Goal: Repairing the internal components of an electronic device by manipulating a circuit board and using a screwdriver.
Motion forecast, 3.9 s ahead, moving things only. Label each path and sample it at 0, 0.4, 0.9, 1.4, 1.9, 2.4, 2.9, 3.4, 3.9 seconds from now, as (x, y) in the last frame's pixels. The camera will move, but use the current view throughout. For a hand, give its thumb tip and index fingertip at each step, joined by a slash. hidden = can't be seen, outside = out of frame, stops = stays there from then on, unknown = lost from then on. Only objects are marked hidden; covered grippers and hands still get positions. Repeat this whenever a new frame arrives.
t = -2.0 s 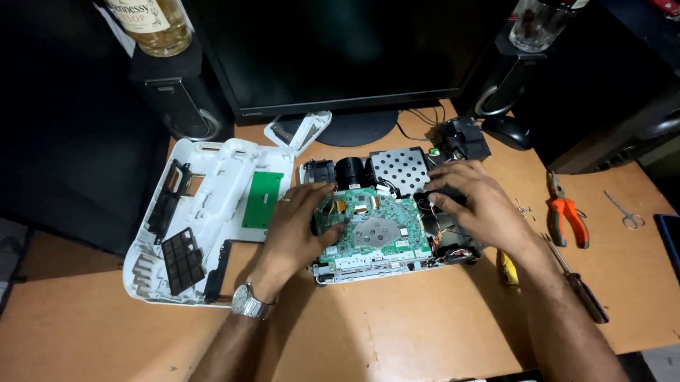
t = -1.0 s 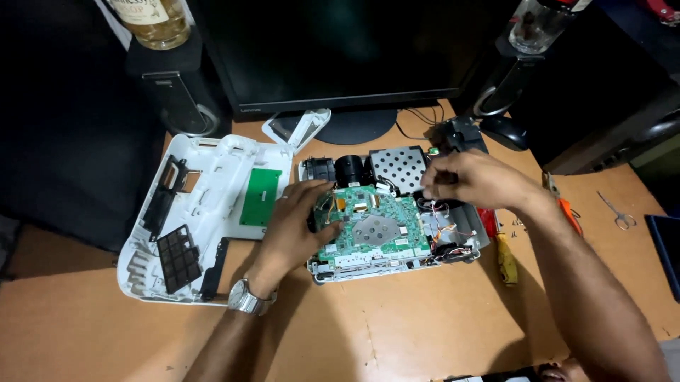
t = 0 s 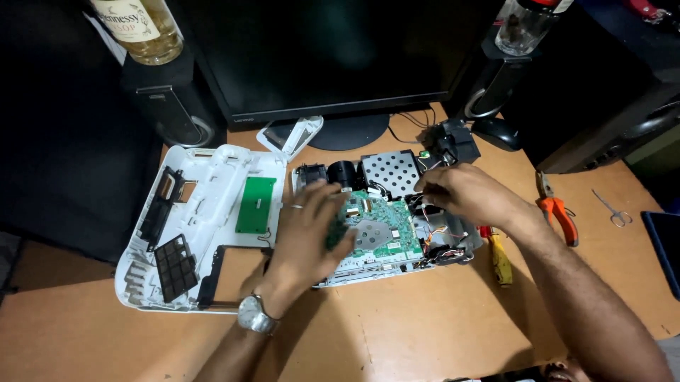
left hand: (355, 231)/(350, 196) (387, 211)/(392, 208) (410, 193)/(407, 200) (409, 197)/(405, 204) (415, 205)/(418, 191) (411, 195)/(411, 197) (398, 192)/(402, 195) (393, 194)/(398, 197) (386, 205)/(395, 199)
right hand: (424, 198)/(421, 197) (417, 188)/(416, 192) (421, 193)/(420, 198) (438, 199)/(439, 196) (429, 184)/(424, 185) (437, 166)/(431, 170) (457, 182)/(454, 184) (462, 188)/(455, 187) (445, 201)/(440, 200)

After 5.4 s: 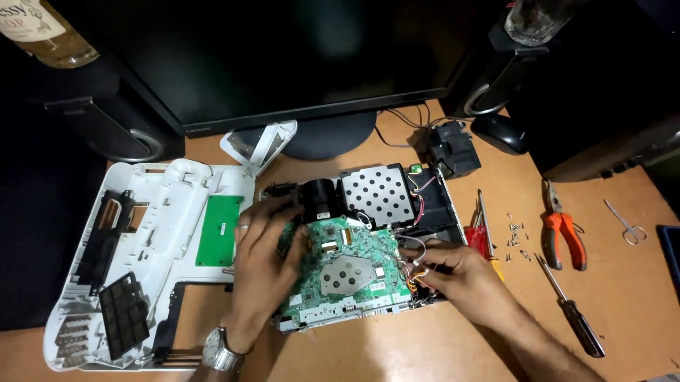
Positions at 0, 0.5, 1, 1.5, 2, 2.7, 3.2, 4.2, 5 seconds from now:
open projector chassis with green circuit board: (362, 243) (362, 243) (362, 244) (361, 244) (361, 244) (358, 246) (349, 245) (361, 242) (361, 241)
small metal scissors: (627, 225) (627, 225) (627, 225) (627, 225) (627, 225) (627, 225) (627, 225) (616, 221) (517, 231)
left hand: (302, 230)/(302, 210) (306, 232)/(303, 212) (295, 220)/(266, 191) (302, 228)/(258, 195) (304, 242)/(243, 196) (303, 233)/(260, 193) (303, 223)/(259, 192) (299, 233)/(254, 195) (375, 266)/(432, 229)
right hand: (413, 274)/(398, 263) (419, 266)/(408, 250) (447, 212)/(457, 191) (449, 213)/(446, 196) (465, 230)/(477, 197) (455, 217)/(452, 200) (454, 210)/(442, 198) (624, 213)/(632, 236) (503, 258)/(505, 223)

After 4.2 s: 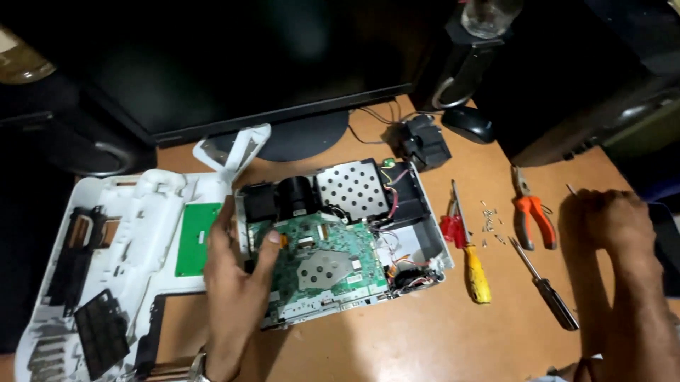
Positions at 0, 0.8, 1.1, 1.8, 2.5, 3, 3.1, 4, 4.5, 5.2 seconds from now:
small metal scissors: (582, 202) (484, 217) (416, 208) (389, 209) (380, 210) (383, 220) (384, 218) (379, 211) (380, 218) (382, 226)
left hand: (274, 234)/(228, 200) (354, 261)/(406, 221) (371, 241)/(379, 242) (334, 264)/(362, 243) (331, 266)/(360, 240) (331, 268)/(361, 242) (332, 267)/(361, 240) (331, 270)/(361, 240) (333, 271)/(362, 239) (328, 266)/(362, 238)
right hand: (588, 193)/(597, 214) (476, 243)/(475, 209) (421, 213)/(409, 211) (392, 214)/(389, 215) (380, 209)/(383, 216) (402, 226)/(387, 223) (403, 223)/(387, 222) (384, 210)/(386, 216) (389, 222)/(379, 225) (415, 232)/(387, 232)

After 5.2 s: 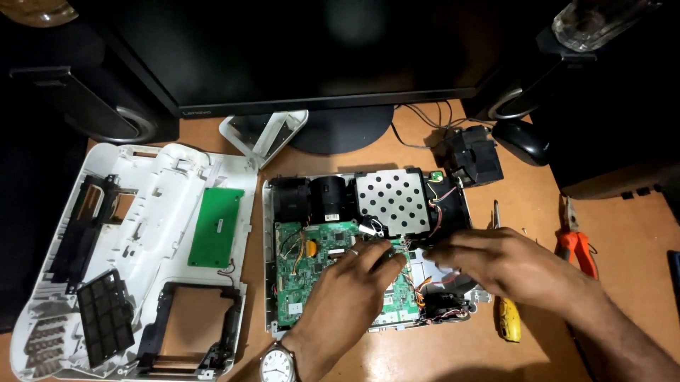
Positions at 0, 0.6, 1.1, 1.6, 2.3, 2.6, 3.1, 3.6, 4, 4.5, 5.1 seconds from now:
small metal scissors: (427, 250) (426, 239) (423, 240) (422, 246) (424, 248) (428, 252) (425, 257) (428, 252) (433, 266) (445, 271) (455, 276)
left hand: (357, 281)/(400, 258) (359, 285)/(400, 259) (359, 286)/(399, 260) (360, 286)/(401, 258) (359, 284)/(401, 260) (372, 277)/(404, 256) (372, 303)/(419, 261) (342, 294)/(411, 256) (375, 256)/(392, 259) (391, 243)/(390, 257) (407, 228)/(401, 248)
right hand: (461, 261)/(430, 257) (436, 233)/(426, 239) (442, 250)/(427, 247) (446, 247)/(427, 250) (464, 267)/(429, 258) (452, 273)/(427, 260) (443, 278)/(428, 262) (449, 278)/(435, 262) (450, 279)/(439, 266) (451, 272)/(435, 259) (451, 271)/(439, 259)

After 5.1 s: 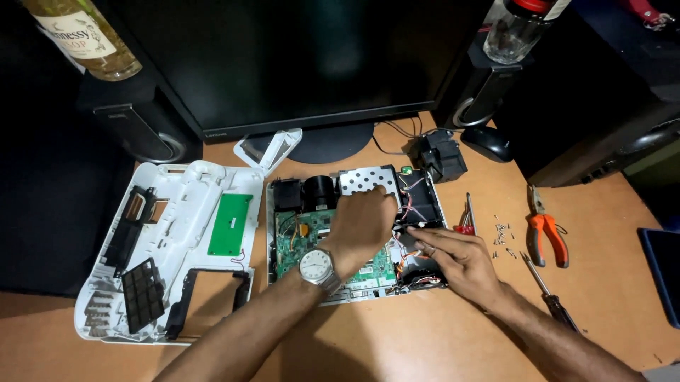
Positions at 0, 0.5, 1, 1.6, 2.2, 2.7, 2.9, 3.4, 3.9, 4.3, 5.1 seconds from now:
small metal scissors: (421, 245) (442, 246) (509, 227) (483, 209) (477, 214) stops
left hand: (382, 212)/(379, 229) (392, 210)/(384, 218) (384, 208)/(395, 210) (362, 229)/(366, 225) (357, 221)/(362, 227) (351, 222)/(360, 232) (355, 219)/(360, 231) (360, 219)/(360, 229) (372, 223)/(367, 223) (375, 229)/(365, 231) (362, 219)/(367, 226)
right hand: (420, 243)/(407, 233) (442, 247)/(425, 235) (500, 237)/(497, 218) (478, 227)/(479, 214) (414, 251)/(414, 251) (403, 235)/(409, 237) (402, 235)/(407, 231) (381, 216)/(384, 218) (384, 217)/(381, 198) (400, 209)/(391, 204) (406, 222)/(402, 220)

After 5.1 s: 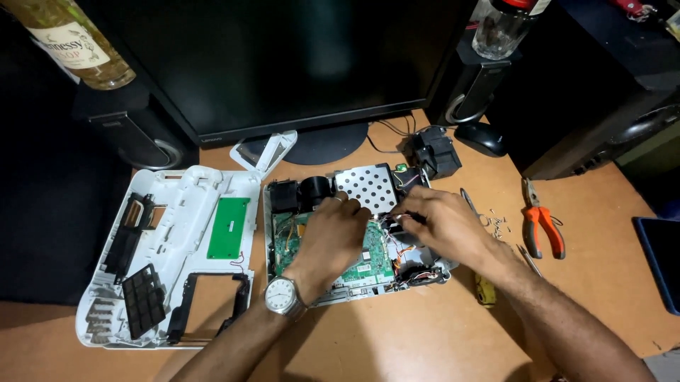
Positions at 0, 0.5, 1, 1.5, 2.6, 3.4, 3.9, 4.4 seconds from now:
right hand: (402, 220)/(398, 217) (400, 218)/(399, 216) (394, 220)/(402, 217) (390, 212)/(398, 217) (385, 215)/(382, 211) (380, 217)/(384, 214) (379, 216)/(381, 211) (373, 210)/(370, 218)

